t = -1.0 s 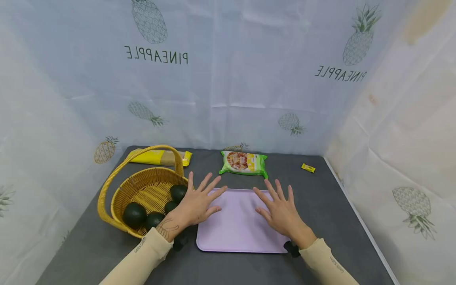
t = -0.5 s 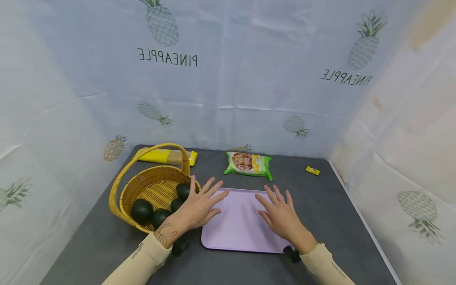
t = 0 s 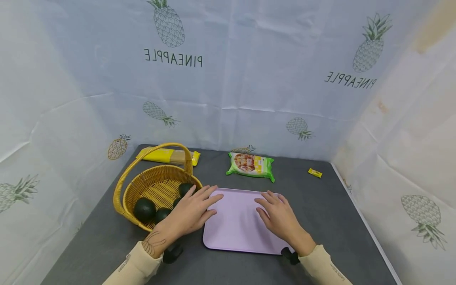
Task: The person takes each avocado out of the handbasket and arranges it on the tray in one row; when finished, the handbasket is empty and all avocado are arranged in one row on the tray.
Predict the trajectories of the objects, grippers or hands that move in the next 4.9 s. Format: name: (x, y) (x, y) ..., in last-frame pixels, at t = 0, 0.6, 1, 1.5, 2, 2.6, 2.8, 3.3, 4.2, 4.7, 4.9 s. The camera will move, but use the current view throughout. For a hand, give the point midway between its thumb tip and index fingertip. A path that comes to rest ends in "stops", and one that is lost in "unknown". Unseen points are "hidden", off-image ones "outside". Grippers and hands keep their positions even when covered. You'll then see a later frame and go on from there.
left hand: (219, 206) (194, 202) (167, 184) (127, 163) (125, 167) (128, 170) stops
right hand: (256, 208) (245, 204) (236, 200) (219, 198) (205, 195) (191, 191) (185, 188) (177, 185) (176, 195) (173, 195) (172, 195)

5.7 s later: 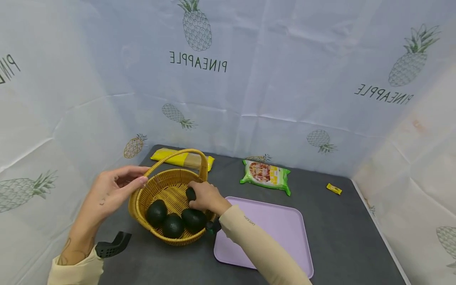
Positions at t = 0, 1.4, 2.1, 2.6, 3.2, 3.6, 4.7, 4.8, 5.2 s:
dark green avocado: (192, 194) (222, 192) (233, 210) (231, 215) (228, 218) stops
right hand: (187, 197) (216, 190) (229, 206) (227, 214) stops

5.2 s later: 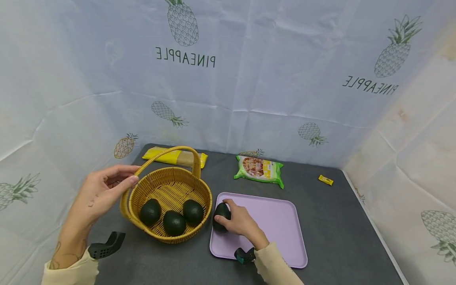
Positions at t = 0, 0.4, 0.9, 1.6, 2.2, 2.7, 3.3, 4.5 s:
right hand: (219, 212) (221, 211) (221, 209) (209, 193) (186, 196) (181, 209) stops

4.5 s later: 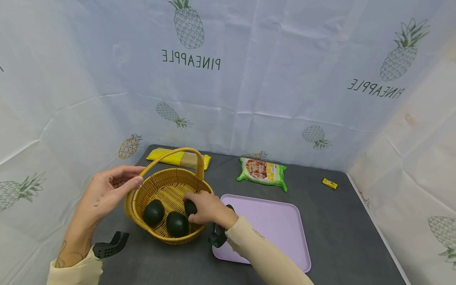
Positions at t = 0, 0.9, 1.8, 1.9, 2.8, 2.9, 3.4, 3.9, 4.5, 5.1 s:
dark green avocado: (191, 207) (211, 197) (242, 205) (243, 206) (245, 219) stops
right hand: (184, 212) (203, 198) (237, 203) (238, 204) (240, 218) (240, 219) (240, 218) (241, 217) (240, 208) (227, 194)

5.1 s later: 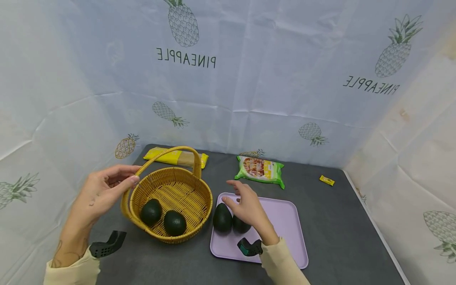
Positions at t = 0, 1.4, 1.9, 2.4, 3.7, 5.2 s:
dark green avocado: (175, 223) (175, 223) (173, 222) (171, 224) (177, 216) (218, 199)
right hand: (224, 192) (172, 211) (166, 222) (165, 225) (173, 215) (216, 198)

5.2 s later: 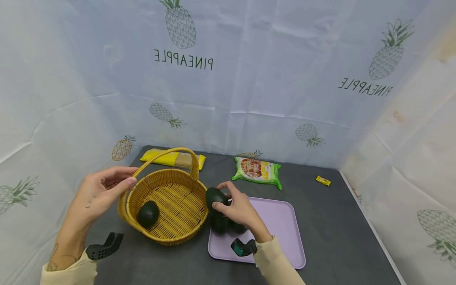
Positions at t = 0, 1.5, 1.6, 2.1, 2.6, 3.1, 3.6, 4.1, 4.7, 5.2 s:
dark green avocado: (216, 199) (259, 217) stops
right hand: (214, 198) (259, 216) (258, 217) (258, 219) (259, 217) (264, 213) (265, 207) (243, 190) (205, 189) (182, 197)

